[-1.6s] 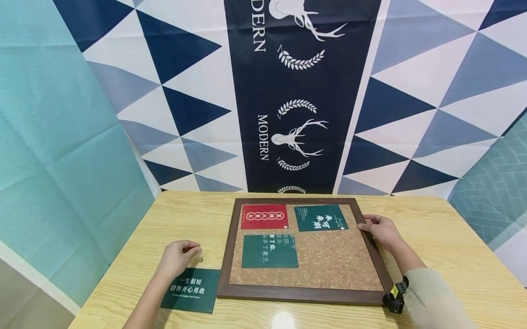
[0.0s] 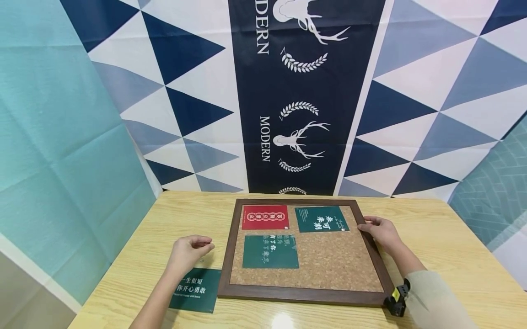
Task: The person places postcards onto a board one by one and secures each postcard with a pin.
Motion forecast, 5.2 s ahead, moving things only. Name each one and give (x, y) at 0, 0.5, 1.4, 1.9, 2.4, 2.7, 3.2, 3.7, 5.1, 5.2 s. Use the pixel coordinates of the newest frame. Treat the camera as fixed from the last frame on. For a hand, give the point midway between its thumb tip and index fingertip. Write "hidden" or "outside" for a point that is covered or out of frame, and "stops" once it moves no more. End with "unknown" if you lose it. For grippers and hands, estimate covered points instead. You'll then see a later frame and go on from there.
small round push pin: (212, 243) (214, 242) (217, 240) (218, 240) (220, 241) (221, 240) (224, 240) (229, 238) (238, 237) (239, 237)
left hand: (221, 244) (223, 243) (225, 241) (226, 241) (228, 241) (229, 240) (232, 240) (238, 239) (247, 237) (248, 237)
right hand: (370, 222) (372, 221) (363, 216) (352, 217) (337, 221) (331, 223) (318, 226) (309, 229) (294, 238) (293, 239)

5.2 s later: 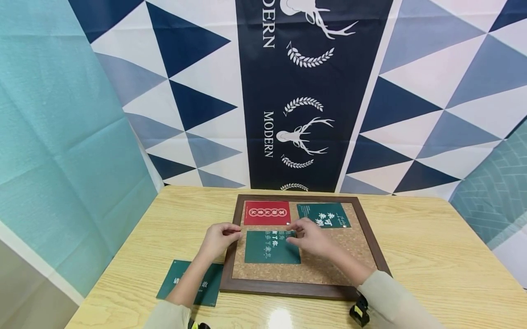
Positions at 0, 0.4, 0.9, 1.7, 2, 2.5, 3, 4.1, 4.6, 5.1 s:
left hand: (250, 232) (252, 233) (253, 232) (256, 231) (258, 232) (261, 233) (262, 233) (261, 232) (261, 233) (256, 231)
right hand: (295, 235) (290, 241) (289, 247) stops

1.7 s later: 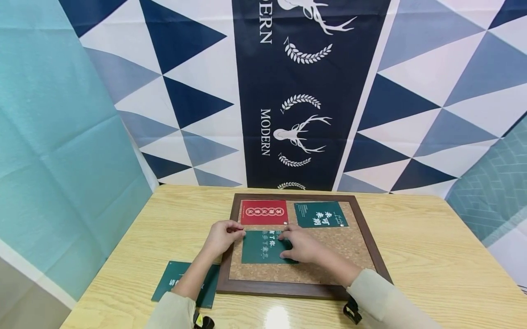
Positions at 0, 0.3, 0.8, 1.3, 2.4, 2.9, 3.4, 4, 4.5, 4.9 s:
left hand: (253, 231) (255, 232) (258, 233) (259, 233) (258, 232) (257, 232) (253, 231) (250, 234) (243, 235) (232, 238)
right hand: (288, 248) (287, 247) (288, 248) (288, 248) (288, 248) (288, 248) (287, 248) (288, 246) (308, 227) (333, 219)

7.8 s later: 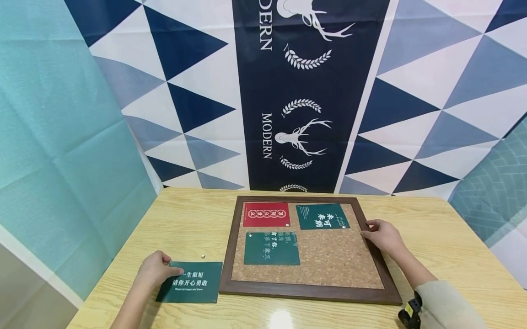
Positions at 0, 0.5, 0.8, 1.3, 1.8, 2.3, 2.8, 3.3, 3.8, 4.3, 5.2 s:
green postcard with two lines of white text: (190, 281) (192, 276) (191, 274) (185, 267) (190, 260) (203, 257) (217, 255) (234, 253) (246, 251) (260, 251) (287, 252)
left hand: (184, 268) (178, 263) (178, 260) (172, 253) (177, 246) (189, 244) (201, 240) (218, 238) (229, 237) (243, 236) (269, 236)

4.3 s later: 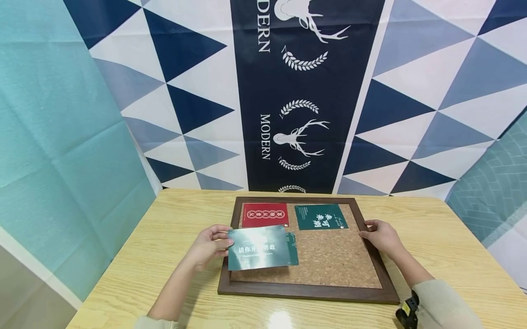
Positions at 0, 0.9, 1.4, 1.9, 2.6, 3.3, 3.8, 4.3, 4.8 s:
green postcard with two lines of white text: (259, 248) (285, 249) (300, 251) (308, 250) (318, 249) (324, 249) (329, 250) stops
left hand: (241, 236) (268, 236) (282, 237) (289, 236) (301, 234) (308, 236) (311, 237) stops

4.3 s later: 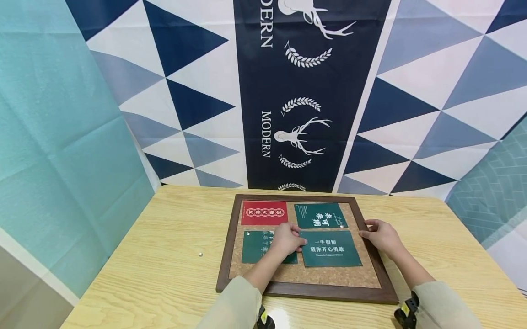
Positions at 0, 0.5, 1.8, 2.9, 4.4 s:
left hand: (313, 237) (312, 237) (302, 230) (274, 233) (228, 237)

